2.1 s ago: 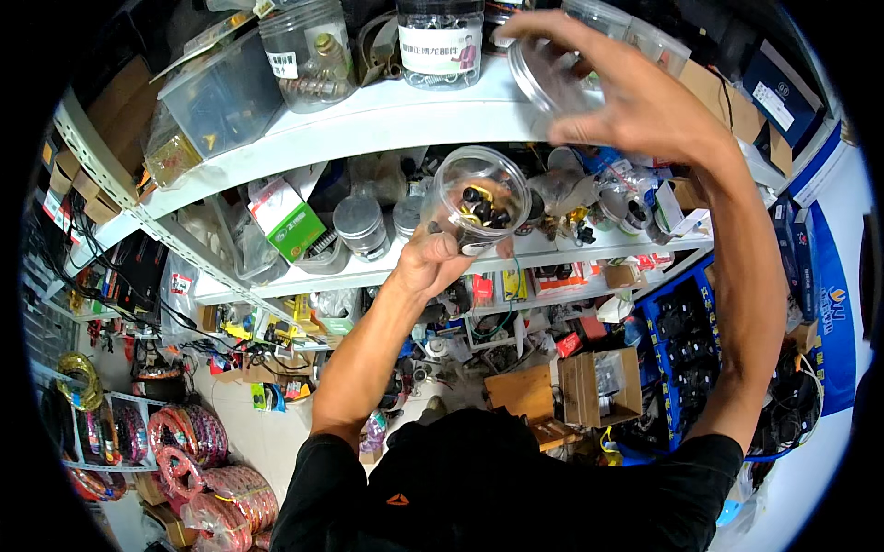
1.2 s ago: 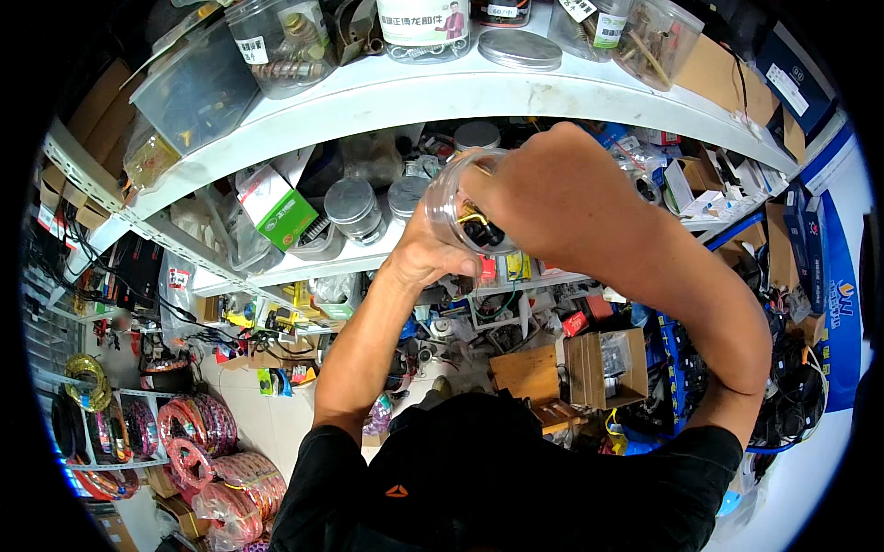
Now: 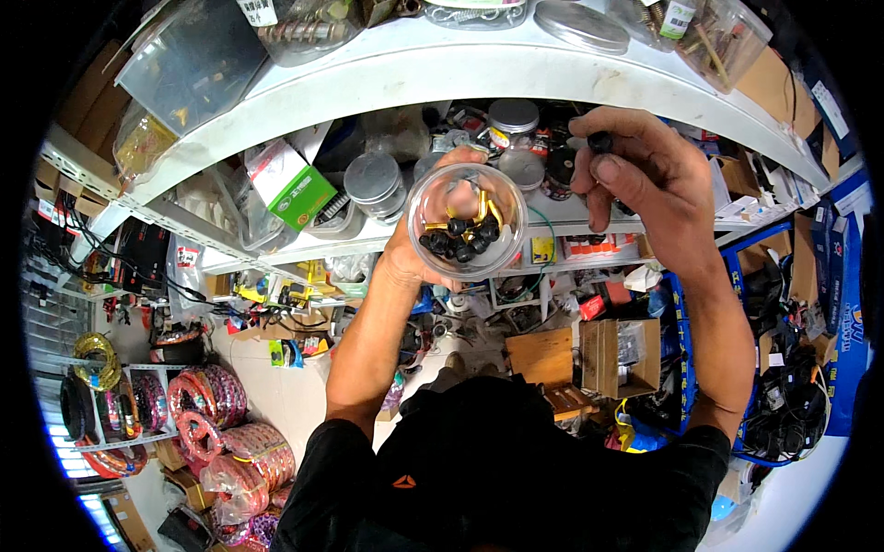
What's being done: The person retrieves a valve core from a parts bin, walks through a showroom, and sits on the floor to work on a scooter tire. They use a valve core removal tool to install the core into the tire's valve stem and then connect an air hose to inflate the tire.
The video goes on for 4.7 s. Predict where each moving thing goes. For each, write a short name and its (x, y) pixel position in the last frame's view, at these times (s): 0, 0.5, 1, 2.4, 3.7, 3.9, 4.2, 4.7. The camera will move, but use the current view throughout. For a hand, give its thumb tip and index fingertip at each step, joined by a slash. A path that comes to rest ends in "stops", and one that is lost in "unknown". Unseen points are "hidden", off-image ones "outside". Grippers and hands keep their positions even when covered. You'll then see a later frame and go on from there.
clear plastic jar of valve stems: (466, 222) (454, 239) (468, 235) (502, 264) (445, 288) (414, 293) (428, 280) (414, 272)
left hand: (458, 253)/(463, 152) (462, 241)/(468, 172) (456, 296)/(496, 199) (484, 263)/(522, 265) (421, 321)/(459, 255) (397, 330)/(428, 262) (407, 318)/(437, 253) (384, 314)/(424, 250)
right hand: (600, 160)/(576, 121) (545, 215)/(525, 207) (477, 269)/(477, 250) (514, 282)/(504, 268) (451, 101)/(449, 82) (444, 101)/(441, 83) (449, 103)/(448, 86) (442, 101)/(444, 85)

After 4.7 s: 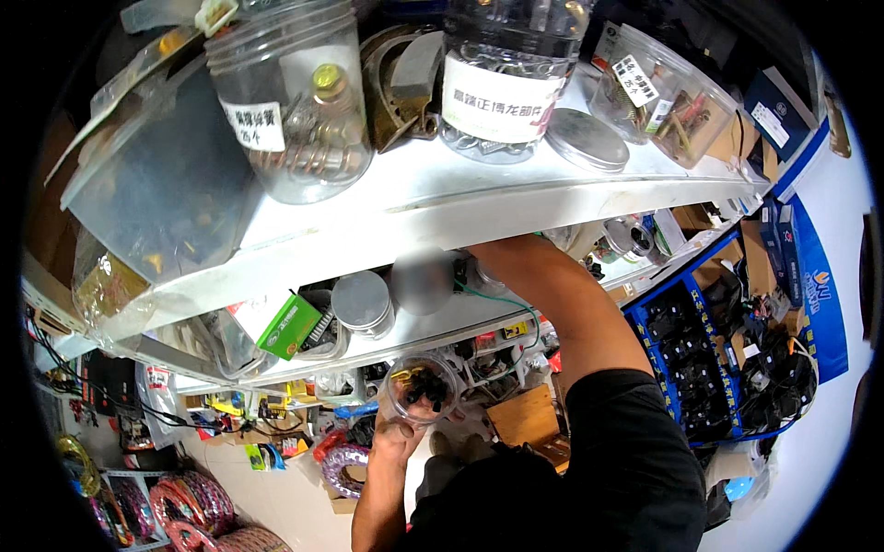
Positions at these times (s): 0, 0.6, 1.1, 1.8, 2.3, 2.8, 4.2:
clear plastic jar of valve stems: (420, 389) (434, 373) (501, 326) (534, 340) (571, 344) (591, 320) (612, 129)
round silver jar lid: (587, 139) (587, 139) (585, 135) (602, 339) (644, 346) (661, 310) (648, 97)
left hand: (405, 438)/(421, 364) (401, 412)/(433, 338) (472, 381)/(510, 306) (507, 390)/(542, 311) (576, 388)/(593, 313) (654, 368)/(589, 273) (525, 303)/(544, 289)
right hand: (405, 199)/(405, 180) (471, 298)/(461, 290) (590, 163)/(606, 110) (604, 389)/(589, 298) (640, 381)/(646, 306) (650, 365)/(656, 265) (558, 357)/(562, 346)

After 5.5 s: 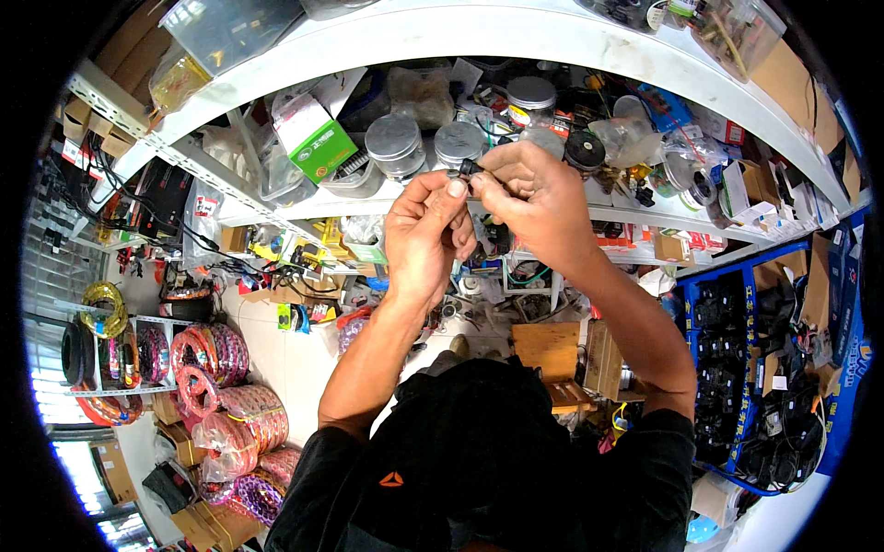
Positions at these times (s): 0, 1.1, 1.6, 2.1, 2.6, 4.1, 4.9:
black and brass tire valve stem: (467, 170) (420, 158) (415, 153) (410, 157) (375, 207) (207, 483) outside
left hand: (451, 184)/(459, 183) (406, 173)/(422, 174) (399, 169)/(414, 162) (396, 172)/(408, 167) (372, 216)/(380, 219) (212, 486)/(213, 482) outside
right hand: (477, 184)/(485, 168) (429, 182)/(438, 169) (418, 175)/(426, 166) (414, 181)/(422, 169) (400, 225)/(394, 206) (211, 483)/(199, 482) outside

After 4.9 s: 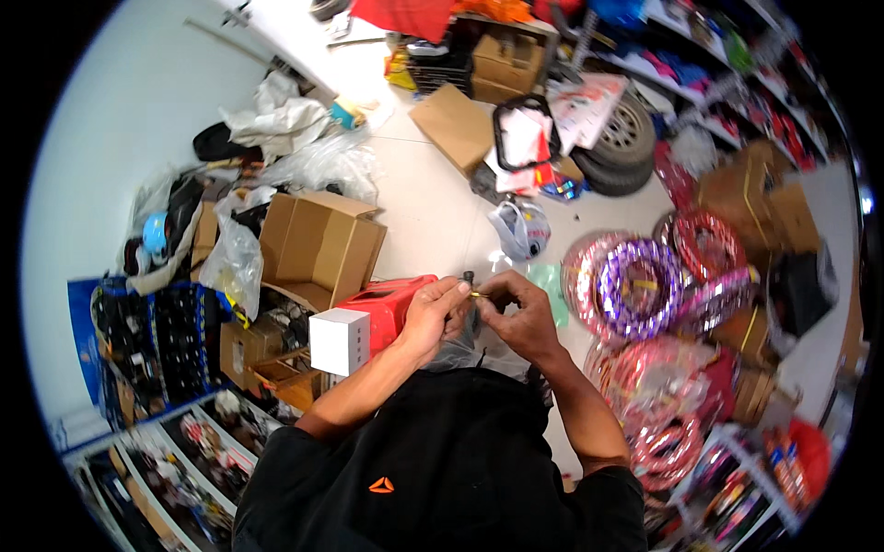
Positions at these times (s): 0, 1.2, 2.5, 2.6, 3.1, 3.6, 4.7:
black and brass tire valve stem: (470, 282) outside outside outside outside outside (180, 3)
left hand: (464, 282)/(459, 302) outside outside outside outside outside (180, 3)/(180, 4)
right hand: (479, 301)/(483, 291) outside outside outside outside outside outside

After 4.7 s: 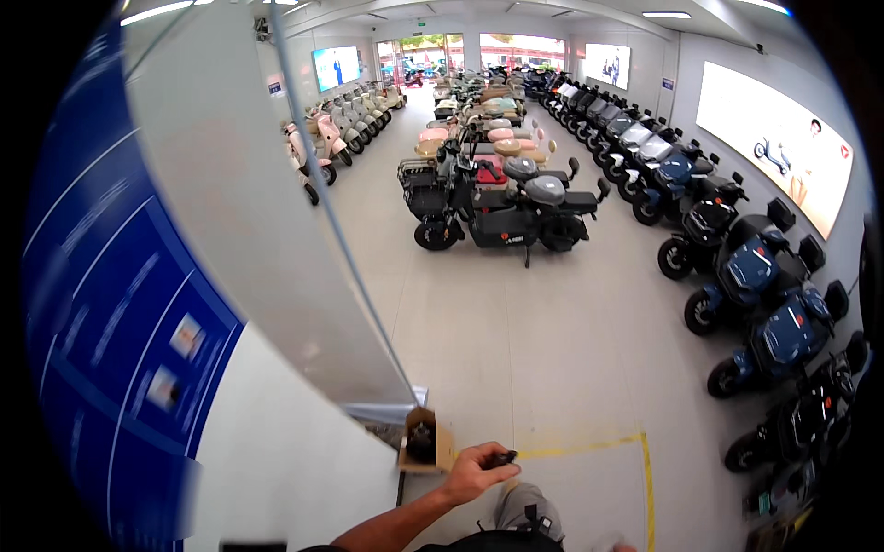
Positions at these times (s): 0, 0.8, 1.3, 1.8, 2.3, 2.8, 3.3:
black and brass tire valve stem: (507, 457) (353, 187) (317, 147) (315, 123) (336, 109) (364, 97) hidden
left hand: (508, 469)/(503, 464) (359, 186)/(357, 189) (321, 146)/(318, 147) (316, 123)/(315, 124) (337, 110)/(336, 110) (363, 98)/(363, 97) (374, 93)/(374, 92)
right hand: (588, 541)/(598, 535) (393, 202)/(392, 206) (347, 156)/(346, 160) (374, 180)/(376, 180) (358, 144)/(361, 145) (344, 151)/(343, 154) (390, 112)/(391, 115)

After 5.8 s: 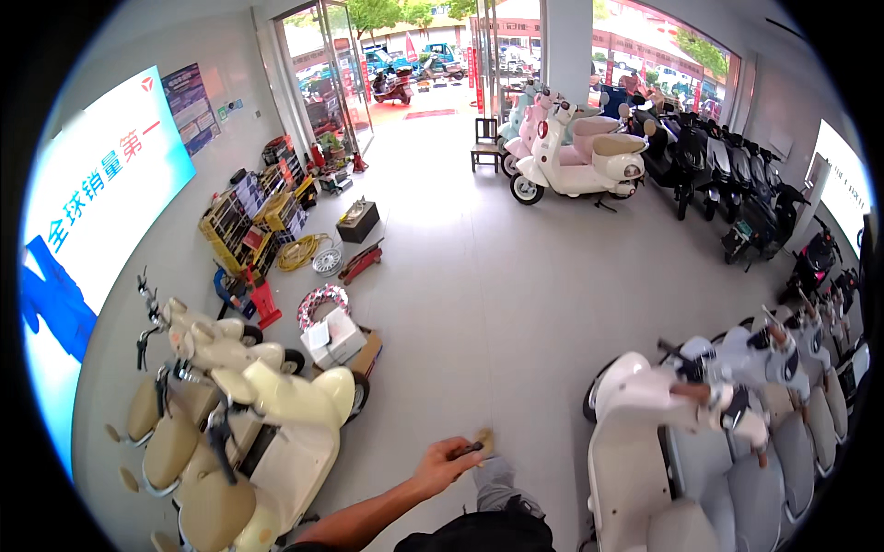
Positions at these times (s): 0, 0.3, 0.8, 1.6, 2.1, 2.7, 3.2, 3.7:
black and brass tire valve stem: (472, 447) (407, 269) (446, 141) (425, 97) (431, 83) (440, 71) (439, 69) (449, 66)
left hand: (478, 450)/(475, 453) (420, 265)/(418, 270) (446, 142)/(446, 145) (426, 97)/(425, 98) (431, 83)/(431, 84) (440, 71)/(440, 72) (440, 69)/(439, 70) (449, 65)/(448, 66)
right hand: (578, 547)/(578, 549) (544, 382)/(545, 385) (517, 248)/(518, 252) (472, 130)/(473, 133) (467, 126)/(468, 129) (466, 104)/(466, 106) (463, 87)/(464, 88) (468, 89)/(467, 90)

